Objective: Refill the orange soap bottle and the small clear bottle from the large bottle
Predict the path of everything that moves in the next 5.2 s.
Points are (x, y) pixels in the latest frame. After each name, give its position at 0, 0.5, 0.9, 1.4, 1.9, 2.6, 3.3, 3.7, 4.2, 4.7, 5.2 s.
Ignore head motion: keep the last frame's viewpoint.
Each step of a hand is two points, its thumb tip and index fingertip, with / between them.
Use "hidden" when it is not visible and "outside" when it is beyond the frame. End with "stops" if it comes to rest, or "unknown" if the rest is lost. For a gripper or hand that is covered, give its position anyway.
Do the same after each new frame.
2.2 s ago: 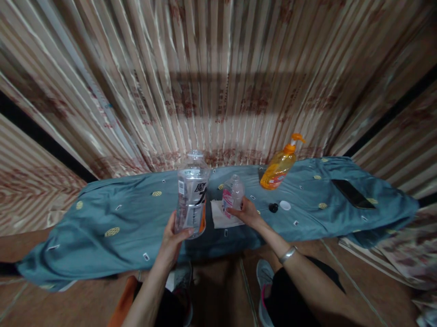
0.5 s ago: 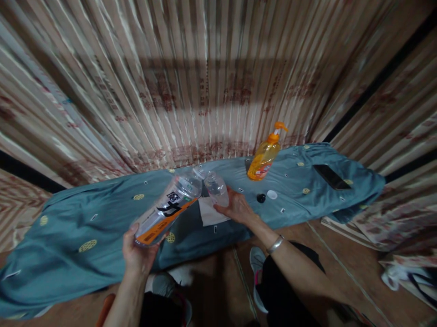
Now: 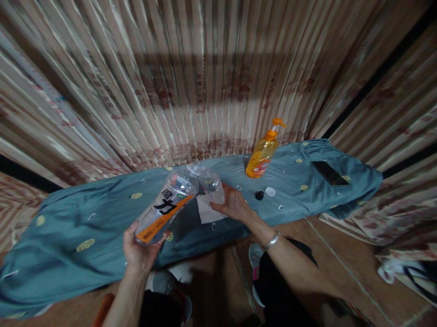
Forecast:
large clear bottle with orange and silver label: (167, 207) (163, 209) (158, 211) (163, 207) (171, 204) (175, 203) (174, 204) (171, 209) (170, 204) (173, 203) (179, 203)
small clear bottle with pink label: (210, 184) (210, 185) (211, 186) (209, 182) (209, 181) (212, 182) (215, 181) (214, 181) (214, 181) (216, 181) (219, 180)
left hand: (141, 221)/(148, 215) (135, 223)/(144, 217) (129, 224)/(137, 219) (133, 225)/(141, 218) (147, 226)/(156, 215) (158, 225)/(176, 216) (151, 223)/(164, 214) (145, 221)/(153, 217) (148, 224)/(156, 213) (157, 227)/(156, 213) (160, 225)/(160, 216)
right hand: (211, 203)/(215, 188) (212, 203)/(216, 188) (214, 202)/(218, 187) (210, 200)/(215, 185) (205, 199)/(211, 184) (207, 200)/(211, 185) (215, 198)/(219, 183) (217, 197)/(221, 182) (216, 199)/(220, 184) (217, 199)/(221, 185) (220, 198)/(224, 183)

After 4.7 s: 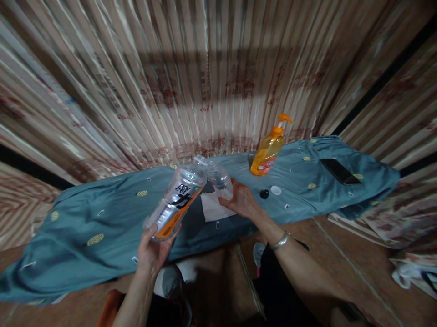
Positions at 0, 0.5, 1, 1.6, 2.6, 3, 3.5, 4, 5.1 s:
large clear bottle with orange and silver label: (177, 201) (183, 201) (193, 204) (181, 200) (174, 201) (162, 201) (160, 204) (163, 207) (164, 209)
left hand: (161, 224)/(160, 211) (164, 222)/(164, 213) (172, 219)/(175, 217) (164, 219)/(166, 209) (157, 218)/(156, 208) (149, 216)/(144, 207) (148, 220)/(142, 211) (149, 223)/(139, 211) (159, 234)/(125, 207)

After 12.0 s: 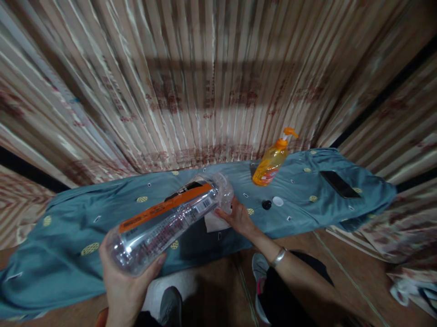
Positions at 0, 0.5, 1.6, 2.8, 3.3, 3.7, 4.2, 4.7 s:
left hand: (157, 249)/(120, 228) (159, 248)/(120, 228) (162, 245)/(120, 228) stops

